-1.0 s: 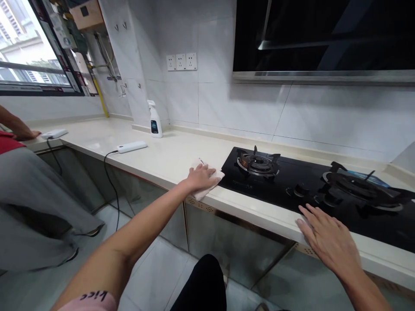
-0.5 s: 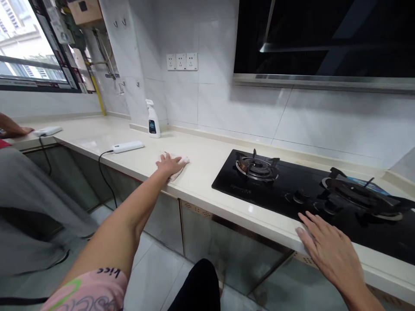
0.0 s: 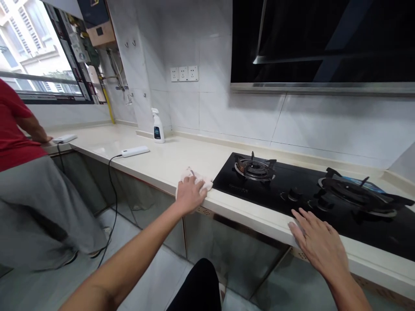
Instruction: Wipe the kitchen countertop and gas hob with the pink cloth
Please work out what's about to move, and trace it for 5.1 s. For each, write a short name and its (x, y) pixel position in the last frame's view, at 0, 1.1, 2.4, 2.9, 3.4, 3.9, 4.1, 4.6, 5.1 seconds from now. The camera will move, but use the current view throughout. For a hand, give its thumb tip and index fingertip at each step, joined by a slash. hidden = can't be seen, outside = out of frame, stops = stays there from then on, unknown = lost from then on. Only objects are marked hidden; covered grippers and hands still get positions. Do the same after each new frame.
pink cloth: (194, 184) (203, 193) (270, 195) (260, 202) (218, 191) (296, 219) (297, 220) (298, 216) (414, 241)
left hand: (206, 188)/(203, 183) (207, 176)/(204, 184) (284, 203)/(286, 191) (269, 208)/(272, 192) (225, 192)/(226, 182) (321, 235)/(313, 211) (310, 219)/(304, 192) (227, 183)/(226, 179) (227, 184)/(225, 179)
right hand: (295, 229)/(292, 212) (309, 216)/(304, 211) (314, 213)/(307, 214) (312, 214)/(307, 213) (325, 211)/(314, 212) (358, 214)/(335, 211) (330, 212)/(315, 205) (285, 212)/(282, 203) (405, 231)/(401, 225)

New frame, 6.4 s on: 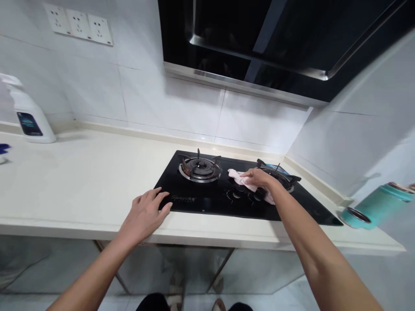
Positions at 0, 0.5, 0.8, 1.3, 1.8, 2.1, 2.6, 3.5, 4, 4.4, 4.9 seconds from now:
pink cloth: (248, 183) (236, 180) (236, 182) (237, 181) (229, 174) (227, 182) (211, 192) (236, 221) (283, 210) (173, 234) (300, 230)
right hand: (248, 183)/(242, 179) (231, 175)/(233, 173) (248, 188)/(242, 180) (247, 193)/(245, 187) (220, 179)/(226, 175) (218, 184)/(227, 182) (198, 196)/(210, 192) (235, 219)/(238, 205) (280, 206)/(282, 202) (165, 243)/(180, 219) (300, 225)/(305, 218)

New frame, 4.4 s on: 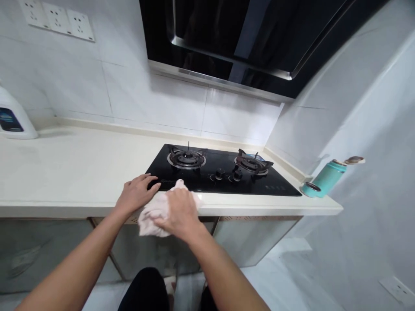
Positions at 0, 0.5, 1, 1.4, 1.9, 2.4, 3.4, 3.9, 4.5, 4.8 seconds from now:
pink cloth: (162, 210) (270, 204) (207, 208) (194, 211) (287, 211) (230, 210) (174, 209) (199, 208) (128, 214) (139, 193)
left hand: (158, 185)/(157, 180) (159, 185)/(158, 180) (161, 184)/(159, 182) (159, 185)/(157, 181) (159, 185)/(157, 181) (163, 183)/(160, 182) (169, 224)/(176, 200) (214, 226)/(207, 206) (134, 203)/(131, 200) (137, 173)/(135, 180)
right hand: (156, 217)/(168, 199) (269, 199)/(274, 195) (197, 217)/(209, 195) (194, 216)/(188, 209) (286, 220)/(285, 203) (229, 223)/(226, 200) (191, 218)/(184, 206) (221, 195)/(220, 194) (220, 195)/(222, 193) (217, 194)/(220, 192)

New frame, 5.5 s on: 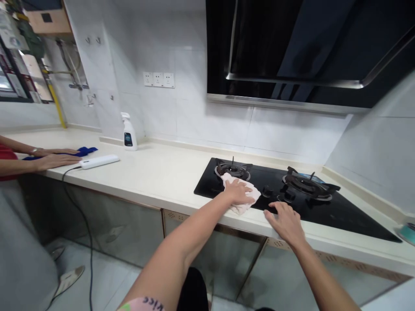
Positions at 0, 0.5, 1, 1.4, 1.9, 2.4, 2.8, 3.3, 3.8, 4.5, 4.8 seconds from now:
pink cloth: (241, 193) (166, 187) (192, 203) (265, 217) (196, 204) (145, 191) (212, 205) (162, 201) (129, 203) (199, 219) (161, 211)
left hand: (255, 201)/(252, 191) (179, 183)/(176, 179) (210, 205)/(202, 199) (293, 247)/(280, 221) (200, 220)/(201, 200) (144, 208)/(150, 187) (210, 226)/(215, 205) (160, 213)/(159, 205) (125, 198)/(130, 198) (194, 210)/(199, 215) (155, 201)/(165, 205)
right hand: (268, 210)/(269, 207) (270, 212)/(270, 207) (268, 209)/(268, 206) (282, 202)/(274, 204) (275, 207)/(273, 209) (267, 209)/(271, 207) stops

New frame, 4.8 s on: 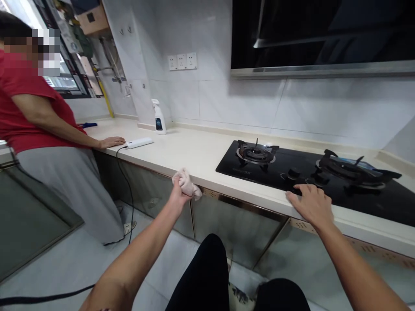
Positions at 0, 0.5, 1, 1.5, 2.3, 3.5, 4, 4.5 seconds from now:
pink cloth: (187, 184) (249, 201) (265, 217) (273, 238) (220, 191) (243, 179) (330, 209) outside
left hand: (182, 176)/(190, 179) (243, 190)/(254, 197) (262, 204)/(266, 206) (270, 230)/(271, 234) (223, 163)/(223, 165) (226, 167)/(223, 164) stops
right hand: (291, 192)/(295, 188) (289, 190)/(294, 187) (291, 189)/(292, 187) (264, 245)/(269, 229) (213, 196)/(204, 187) (241, 177)/(238, 167) (341, 206)/(338, 198) outside

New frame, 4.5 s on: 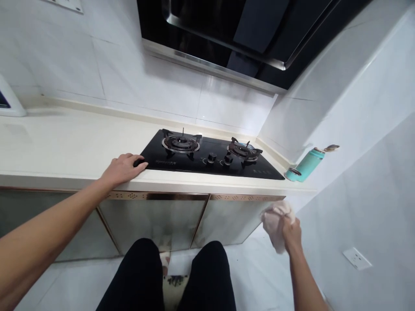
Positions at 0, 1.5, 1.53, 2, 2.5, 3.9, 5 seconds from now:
pink cloth: (278, 224) (206, 203) (213, 202) (274, 212) (207, 210) (150, 228) (211, 228)
right hand: (289, 212)/(287, 206) (211, 206)/(204, 202) (216, 205)/(210, 201) (277, 202)/(280, 198) (195, 209)/(207, 201) (157, 227)/(156, 222) (221, 219)/(222, 219)

